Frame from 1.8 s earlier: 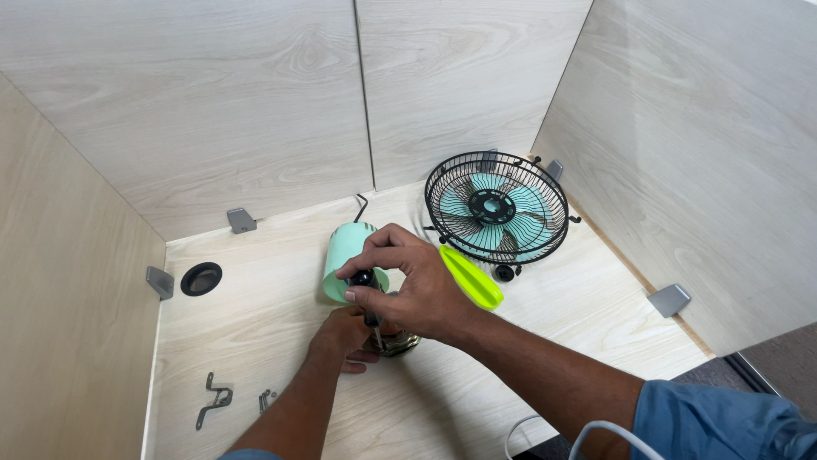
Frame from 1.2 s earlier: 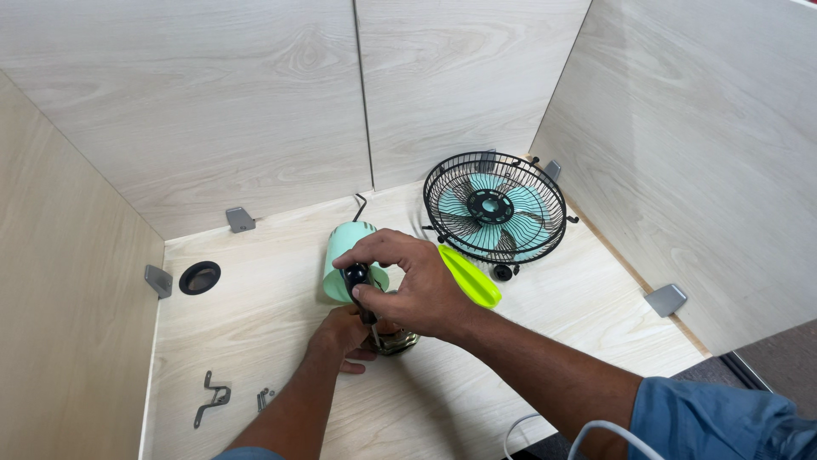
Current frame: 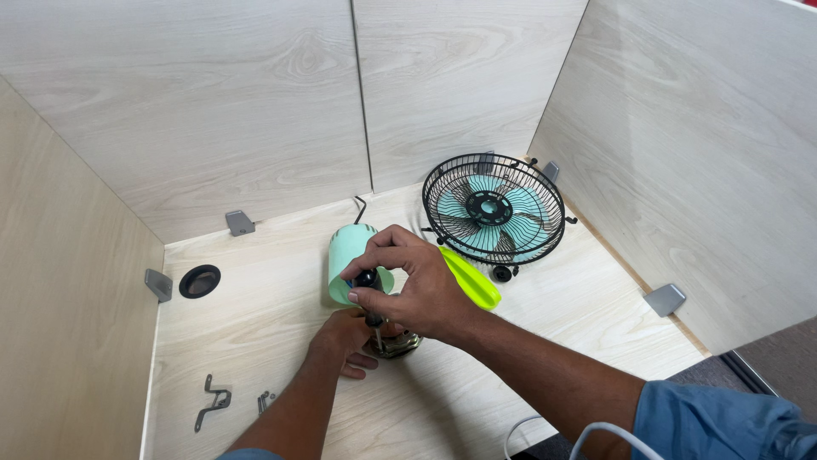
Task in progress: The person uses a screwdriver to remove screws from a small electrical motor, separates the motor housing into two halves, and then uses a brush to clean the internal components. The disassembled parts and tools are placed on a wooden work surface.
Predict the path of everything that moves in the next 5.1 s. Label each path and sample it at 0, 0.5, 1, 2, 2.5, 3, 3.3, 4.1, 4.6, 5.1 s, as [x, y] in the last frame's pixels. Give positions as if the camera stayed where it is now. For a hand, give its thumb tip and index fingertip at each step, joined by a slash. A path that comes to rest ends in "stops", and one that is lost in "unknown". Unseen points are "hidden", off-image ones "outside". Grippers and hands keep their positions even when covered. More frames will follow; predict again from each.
left hand: [400, 327]/[385, 330] [399, 325]/[389, 329] [400, 325]/[381, 327] [402, 327]/[388, 329] [384, 316]/[390, 328] [401, 325]/[389, 329] stops
right hand: [357, 303]/[351, 279] [361, 303]/[350, 278] [374, 296]/[347, 274] [361, 299]/[345, 265] [354, 307]/[346, 249] [361, 302]/[359, 249] [366, 303]/[362, 254] [353, 310]/[383, 261] [352, 320]/[357, 267] [352, 319]/[354, 268]

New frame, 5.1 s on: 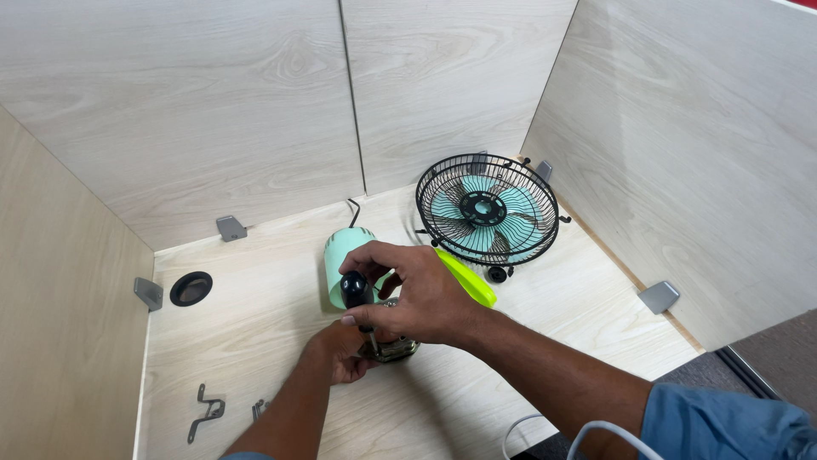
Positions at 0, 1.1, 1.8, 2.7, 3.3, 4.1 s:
black-handled screwdriver: [360, 304] [448, 339] [454, 351] [474, 334] stops
small metal electric motor: [391, 340] [392, 326] stops
left hand: [394, 328]/[388, 339] [395, 328]/[382, 330] [397, 326]/[388, 331] [399, 321]/[397, 329] [388, 326]/[387, 344] [370, 359]/[362, 352]
right hand: [345, 326]/[346, 274] [462, 308]/[473, 292] [462, 328]/[484, 311] [394, 352]/[408, 361] [393, 353]/[401, 353] [392, 393]/[399, 392]

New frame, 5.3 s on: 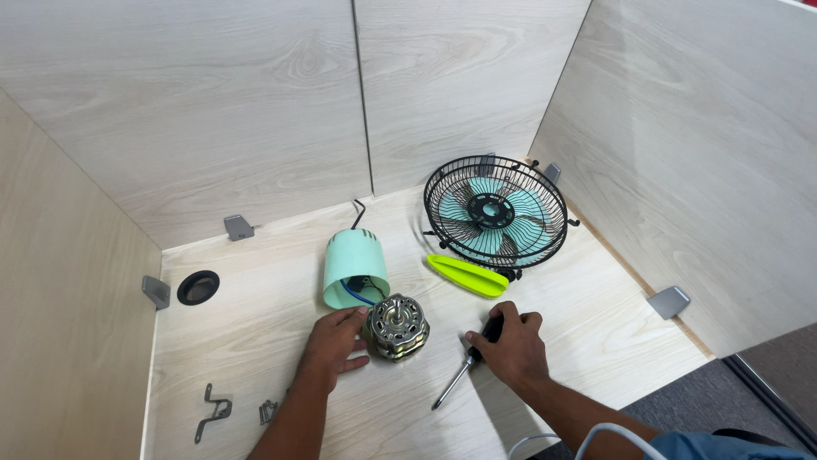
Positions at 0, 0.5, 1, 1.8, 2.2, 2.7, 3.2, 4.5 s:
black-handled screwdriver: [475, 351] [484, 351] [404, 280] [377, 311] [382, 313] [382, 311] [375, 313] [375, 307]
mint green plastic motor cover: [355, 268] [340, 273] stops
left hand: [364, 309]/[365, 312] [388, 322]/[380, 342] [392, 328]/[392, 346] [379, 332]/[389, 346] [378, 331]/[390, 346] [382, 318]/[384, 336] [380, 320]/[383, 335] [380, 310]/[388, 323]
right hand: [468, 337]/[497, 314] [472, 331]/[474, 295] [397, 284]/[408, 224] [373, 326]/[365, 279] [383, 331]/[366, 295] [372, 323]/[356, 286] [371, 326]/[343, 297] [361, 324]/[340, 285]

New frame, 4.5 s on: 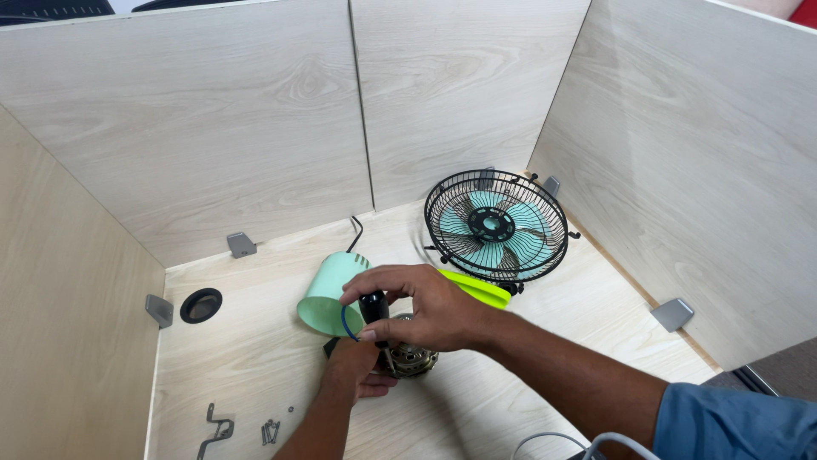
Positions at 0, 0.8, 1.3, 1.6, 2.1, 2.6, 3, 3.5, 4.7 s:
left hand: [382, 326]/[391, 339] [384, 336]/[388, 340] [384, 328]/[384, 341] [378, 335]/[385, 337] [388, 322]/[387, 333] [388, 319]/[384, 331] [386, 314]/[384, 326] [387, 315]/[381, 322] [382, 329]/[385, 335]
right hand: [364, 339]/[343, 301] [354, 353]/[342, 313] [367, 332]/[355, 305] [363, 332]/[356, 296] [368, 327]/[355, 305] [379, 314]/[350, 290] [372, 321]/[348, 292] [359, 326]/[347, 310] [376, 329]/[352, 309]

